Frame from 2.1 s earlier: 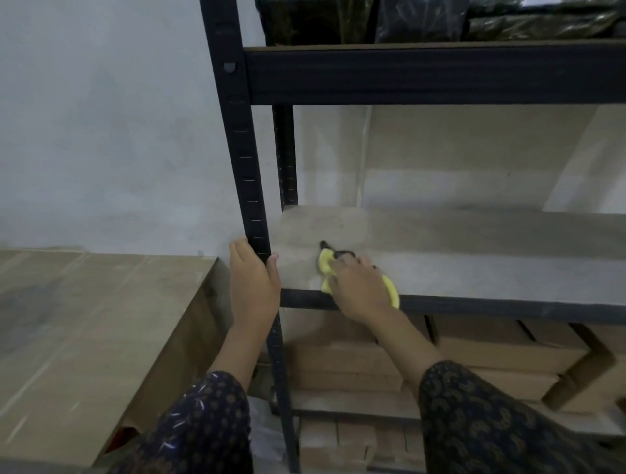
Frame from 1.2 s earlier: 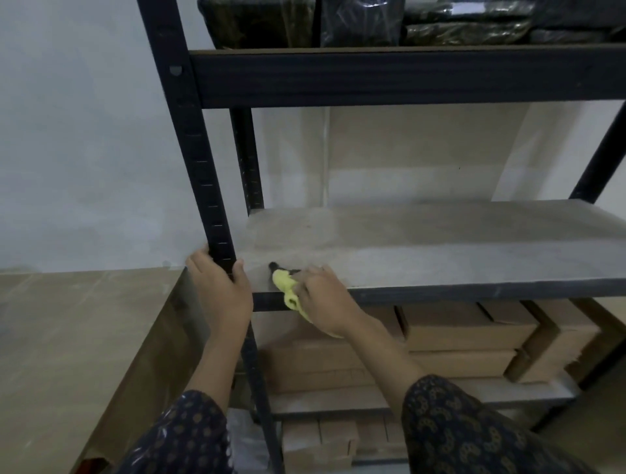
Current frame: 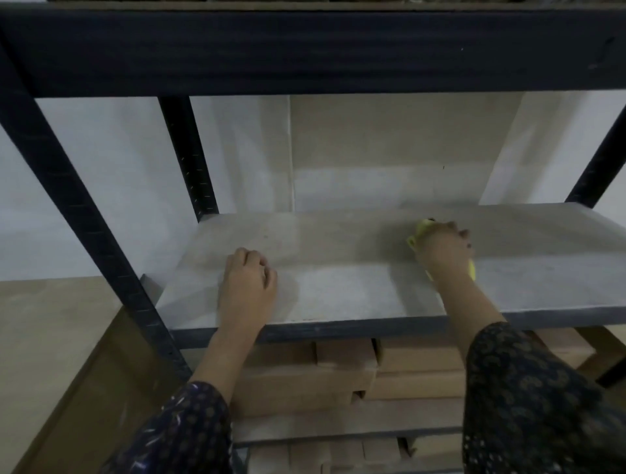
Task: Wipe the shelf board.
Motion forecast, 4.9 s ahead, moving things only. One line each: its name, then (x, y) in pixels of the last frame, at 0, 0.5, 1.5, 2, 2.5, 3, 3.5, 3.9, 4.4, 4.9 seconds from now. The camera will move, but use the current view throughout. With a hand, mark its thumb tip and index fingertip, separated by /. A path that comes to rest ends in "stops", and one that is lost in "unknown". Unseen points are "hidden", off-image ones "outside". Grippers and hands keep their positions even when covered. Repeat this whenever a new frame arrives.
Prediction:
yellow cloth with dark trim: (432, 246) (312, 248) (303, 239) (457, 238) (352, 243) (402, 218) (281, 236) (317, 298) (295, 278) (305, 288)
left hand: (266, 268)/(265, 270) (268, 272)/(266, 271) (266, 268)/(269, 272) (264, 269)/(266, 277) (263, 270)/(266, 276) (263, 267)/(265, 276) (262, 265)/(263, 275) (242, 271)/(245, 255) (145, 289)/(114, 270) (148, 291)/(125, 279)
right hand: (415, 240)/(431, 236) (304, 253)/(303, 236) (295, 245)/(301, 248) (439, 233)/(459, 223) (341, 243)/(345, 231) (388, 215)/(401, 211) (286, 241)/(274, 236) (305, 290)/(289, 294) (290, 279)/(285, 269) (295, 284)/(299, 273)

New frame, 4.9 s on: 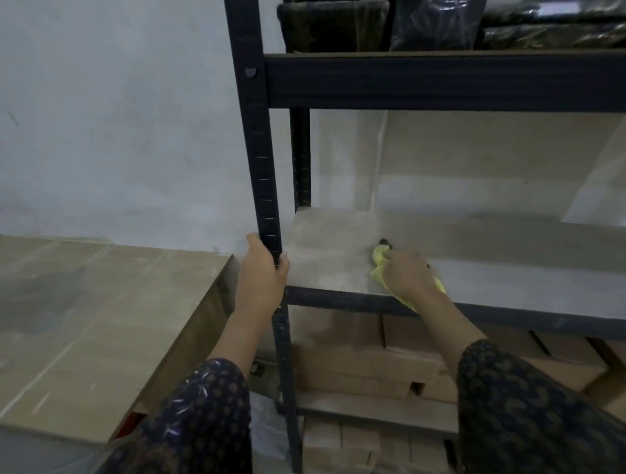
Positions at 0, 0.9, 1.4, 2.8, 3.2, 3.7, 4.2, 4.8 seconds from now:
yellow cloth with dark trim: (393, 271) (414, 272) (320, 272) (492, 266) (531, 272) (476, 263) (438, 234) (510, 233)
left hand: (285, 249)/(271, 239) (284, 250)/(270, 239) (284, 254)/(271, 241) (436, 300)/(433, 297) (436, 303)/(431, 296) (431, 289)/(432, 282) (420, 259)/(415, 259) (418, 261)/(417, 257)
right hand: (386, 265)/(387, 258) (399, 271)/(413, 268) (321, 281)/(311, 265) (508, 278)/(498, 251) (552, 282)/(536, 278) (474, 261)/(470, 243) (430, 238)/(419, 221) (489, 230)/(494, 221)

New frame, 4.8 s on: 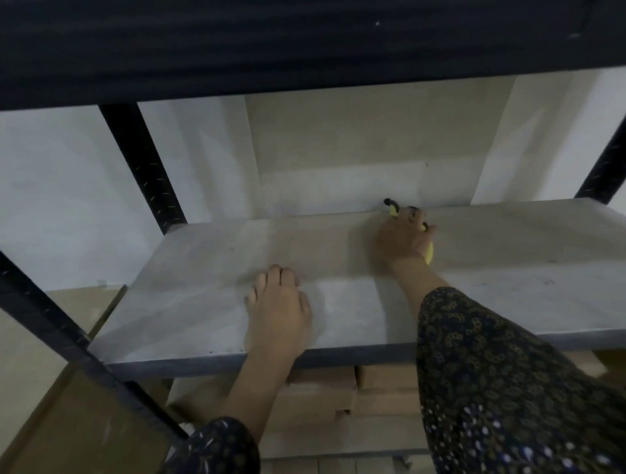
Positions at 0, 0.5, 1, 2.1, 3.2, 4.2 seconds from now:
yellow cloth with dark trim: (411, 229) (599, 291) (519, 303) (494, 313) (221, 345) (263, 263)
left hand: (295, 289)/(296, 282) (289, 287)/(285, 286) (389, 322)/(386, 319) (270, 366)/(281, 342) (72, 309)/(45, 291) (70, 310)/(57, 298)
right hand: (387, 229)/(396, 216) (548, 297)/(568, 282) (505, 313)/(514, 300) (471, 340)/(479, 318) (218, 329)/(220, 324) (240, 247)/(263, 238)

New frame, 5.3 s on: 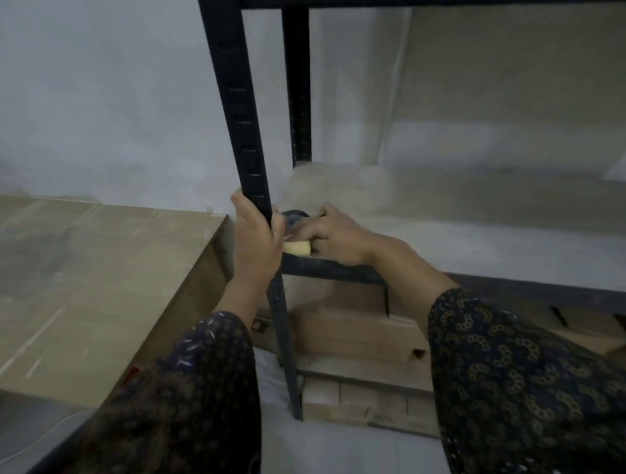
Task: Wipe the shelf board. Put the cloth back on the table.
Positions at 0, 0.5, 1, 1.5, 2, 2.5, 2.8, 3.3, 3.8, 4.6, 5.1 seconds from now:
yellow cloth with dark trim: (297, 237) (328, 240) (365, 243) (372, 246) (332, 279) (478, 320) outside outside outside outside outside
left hand: (275, 204)/(257, 192) (273, 204)/(254, 188) (274, 208)/(257, 189) (275, 209)/(259, 190) (277, 225)/(248, 205) (481, 291)/(480, 280) outside outside outside outside outside
right hand: (309, 240)/(281, 242) (330, 257)/(307, 243) (351, 263)/(348, 244) (354, 269)/(360, 244) (349, 299)/(326, 281) (475, 342)/(531, 277) outside outside outside outside outside

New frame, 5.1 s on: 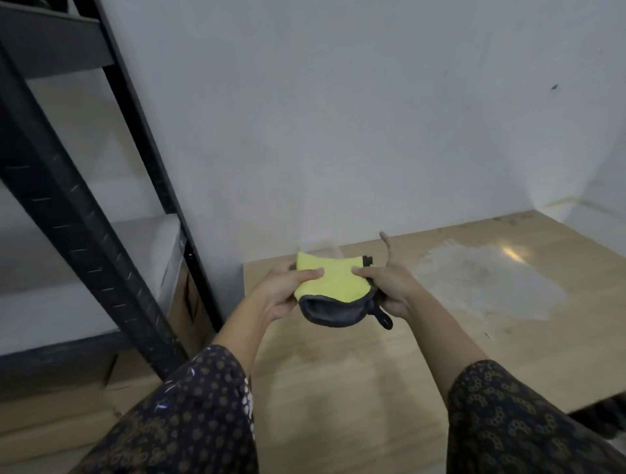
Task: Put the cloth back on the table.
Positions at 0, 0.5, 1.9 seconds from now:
yellow cloth with dark trim: (335, 287) (332, 255) (319, 254)
left hand: (327, 272)/(317, 262) (322, 250)/(316, 238) (317, 262)/(317, 253)
right hand: (352, 272)/(370, 236) (335, 254)/(344, 248) (320, 266)/(321, 246)

